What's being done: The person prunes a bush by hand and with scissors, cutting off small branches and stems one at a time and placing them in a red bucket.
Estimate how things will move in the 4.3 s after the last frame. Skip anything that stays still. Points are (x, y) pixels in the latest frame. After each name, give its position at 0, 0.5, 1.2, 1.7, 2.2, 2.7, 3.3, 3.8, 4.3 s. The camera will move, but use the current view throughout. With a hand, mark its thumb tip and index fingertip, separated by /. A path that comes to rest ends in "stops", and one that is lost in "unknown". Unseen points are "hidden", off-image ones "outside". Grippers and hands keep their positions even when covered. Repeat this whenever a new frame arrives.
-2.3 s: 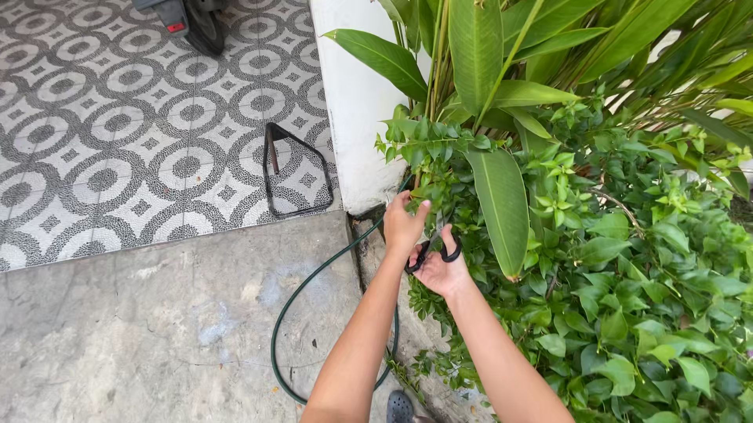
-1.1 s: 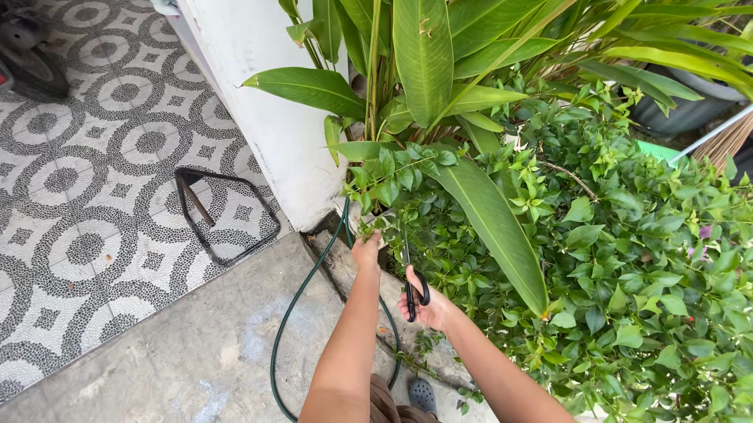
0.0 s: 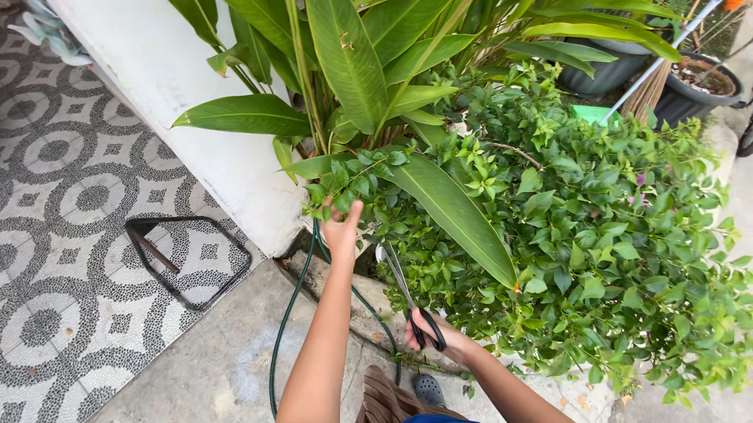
black-handled scissors: (411, 304) (409, 213) (422, 214) (429, 209) (431, 207) (436, 305) outside outside (520, 378)
long leafy sprig: (355, 176) (358, 146) (378, 142) (397, 155) (393, 144) (359, 214) hidden hidden hidden
thin leafy stem: hidden hidden hidden hidden hidden hidden (485, 277) (493, 298) (464, 295)
left hand: (358, 206)/(335, 197) (354, 154)/(353, 151) (376, 150)/(373, 154) (391, 170)/(390, 173) (381, 156)/(378, 157) (362, 231)/(335, 231) (490, 288)/(474, 283) (497, 306)/(494, 302) (467, 307)/(464, 306)
right hand: (416, 309)/(408, 331) (421, 211)/(397, 245) (428, 208)/(412, 237) (438, 203)/(411, 230) (433, 209)/(420, 227) (434, 320)/(433, 334) outside outside (521, 390)/(518, 408)

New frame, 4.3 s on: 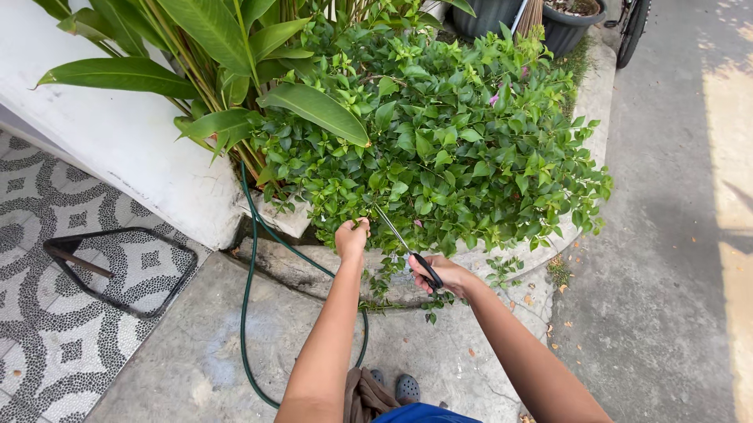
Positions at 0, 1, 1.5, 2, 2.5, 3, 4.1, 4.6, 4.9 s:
black-handled scissors: (411, 253) (408, 247) (390, 279) (381, 277) (386, 302) (390, 233) (377, 284) (406, 328) (431, 314)
thin leafy stem: (362, 211) (369, 247) (359, 272) hidden hidden hidden hidden hidden hidden
light green leafy sprig: hidden hidden hidden (342, 251) (338, 288) (316, 307) (303, 295) stops
small leafy sprig: hidden hidden hidden hidden hidden hidden (348, 273) (346, 290) (339, 299)
left hand: (366, 220)/(366, 222) (376, 250)/(370, 251) (346, 263)/(331, 266) (351, 259)/(352, 265) (348, 289)/(350, 291) (346, 297)/(342, 297) (350, 270)/(351, 271) (362, 287)/(344, 286) (413, 266)/(418, 274)
right hand: (410, 258)/(418, 279) (403, 251)/(416, 268) (383, 283)/(405, 299) (374, 278)/(391, 295) (380, 311)/(397, 317) (388, 235)/(397, 250) (370, 285)/(383, 302) (399, 341)/(412, 344) (433, 330)/(433, 336)

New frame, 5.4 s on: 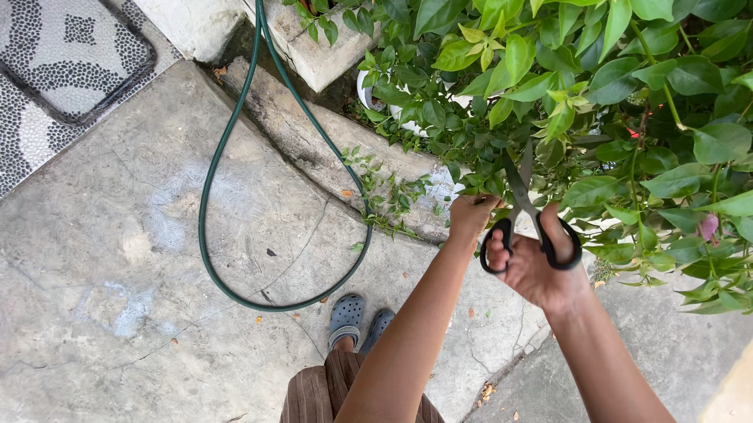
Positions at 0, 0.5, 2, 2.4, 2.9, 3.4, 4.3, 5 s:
black-handled scissors: (525, 207) (514, 209) (506, 249) (497, 242) (416, 180) (421, 173) (412, 52) (368, 132)
dark green leafy sprig: (488, 182) (465, 204) (393, 212) hidden hidden hidden hidden hidden
small leafy sprig: hidden hidden (481, 178) (442, 179) hidden hidden hidden hidden
small leafy shoot: hidden hidden hidden hidden (388, 105) (376, 141) hidden hidden
left hand: (496, 197)/(500, 200) (452, 219)/(447, 222) (488, 190)/(476, 199) (449, 192)/(441, 200) (387, 134)/(383, 130) (375, 150)/(369, 148) (314, 177)/(317, 175) (309, 176)/(312, 174)
right hand: (562, 205)/(497, 239) (549, 208)/(500, 226) (506, 249)/(492, 270) (491, 249)/(492, 269) (410, 185)/(406, 208) (431, 176)/(410, 200) (405, 37)/(408, 71) (368, 137)/(358, 162)

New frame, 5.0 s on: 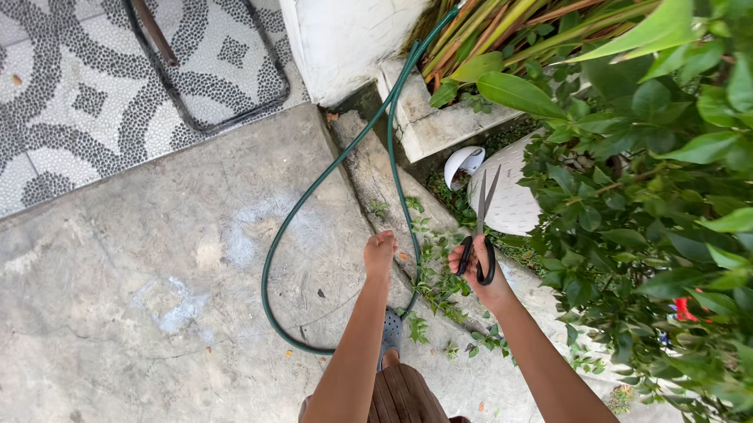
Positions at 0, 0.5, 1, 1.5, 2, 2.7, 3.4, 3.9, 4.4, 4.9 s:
black-handled scissors: (480, 230) (536, 396) outside (704, 403) outside (645, 392) (649, 369) (689, 382) (699, 411) (690, 417)
left hand: (391, 236)/(392, 234) (433, 267)/(435, 268) (602, 362)/(600, 359) (591, 338)/(587, 329) (602, 338)/(598, 330) (544, 334)/(541, 325) (544, 343)/(540, 335) (526, 349)/(523, 341) (534, 353)/(529, 345) (542, 349)/(538, 343)
right hand: (482, 237)/(458, 251) (541, 382)/(511, 398) outside (711, 401)/(665, 406) outside (644, 381)/(615, 390) (661, 361)/(617, 362) (707, 375)/(656, 374) (724, 419)/(661, 404) (714, 421)/(665, 409)

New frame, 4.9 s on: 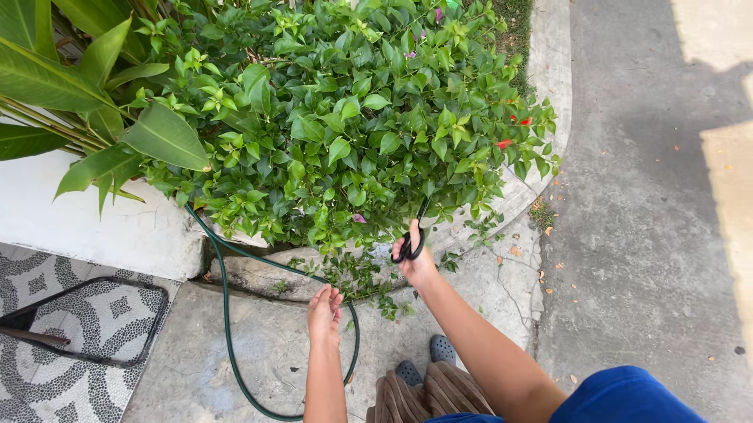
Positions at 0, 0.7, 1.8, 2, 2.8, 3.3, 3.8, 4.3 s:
black-handled scissors: (415, 229) (437, 222) (386, 263) (393, 249) (405, 226) (389, 269) (405, 219) (438, 217)
left hand: (327, 288)/(329, 285) (359, 257)/(363, 253) (337, 279)/(338, 275) (340, 287)/(342, 283) (343, 297)/(346, 294) (341, 284)/(343, 282) (345, 271)/(348, 266) (361, 247)/(363, 242)
right hand: (418, 220)/(408, 238) (434, 211)/(425, 229) (386, 256)/(377, 282) (390, 238)/(382, 265) (396, 223)/(397, 242) (382, 267)/(381, 290) (396, 213)/(397, 234) (422, 216)/(427, 240)

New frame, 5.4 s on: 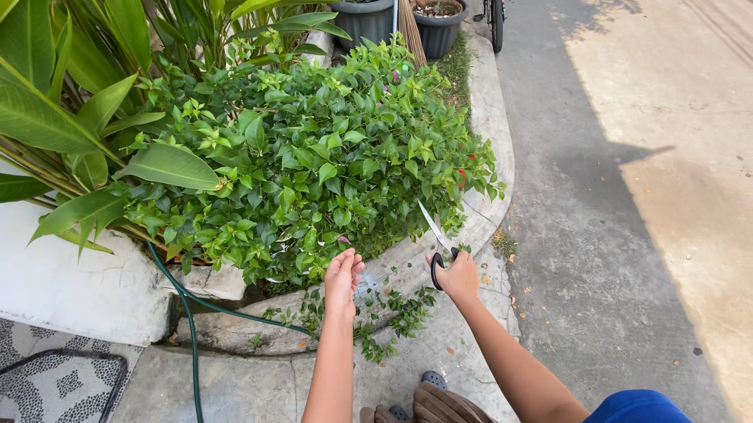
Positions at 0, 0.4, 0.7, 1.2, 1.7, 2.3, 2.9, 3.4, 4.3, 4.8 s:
black-handled scissors: (442, 243) (432, 213) (441, 223) (406, 196) (448, 206) (482, 213) (467, 250) (441, 193) (455, 157) (488, 174)
left hand: (350, 254)/(352, 250) (361, 247)/(364, 244) (356, 242)/(359, 237) (346, 219)/(348, 215) (358, 203)/(359, 201) (395, 197)/(395, 196) (402, 188)/(403, 187) (408, 180)/(409, 180) (410, 135)/(411, 137) (411, 123)/(412, 126)
right hand: (428, 257)/(455, 261) (417, 220)/(446, 219) (429, 233)/(453, 243) (398, 214)/(426, 212) (443, 226)/(463, 213) (472, 225)/(495, 223) (460, 258)/(474, 266) (434, 188)/(439, 211) (448, 169)/(469, 174) (486, 185)/(504, 188)

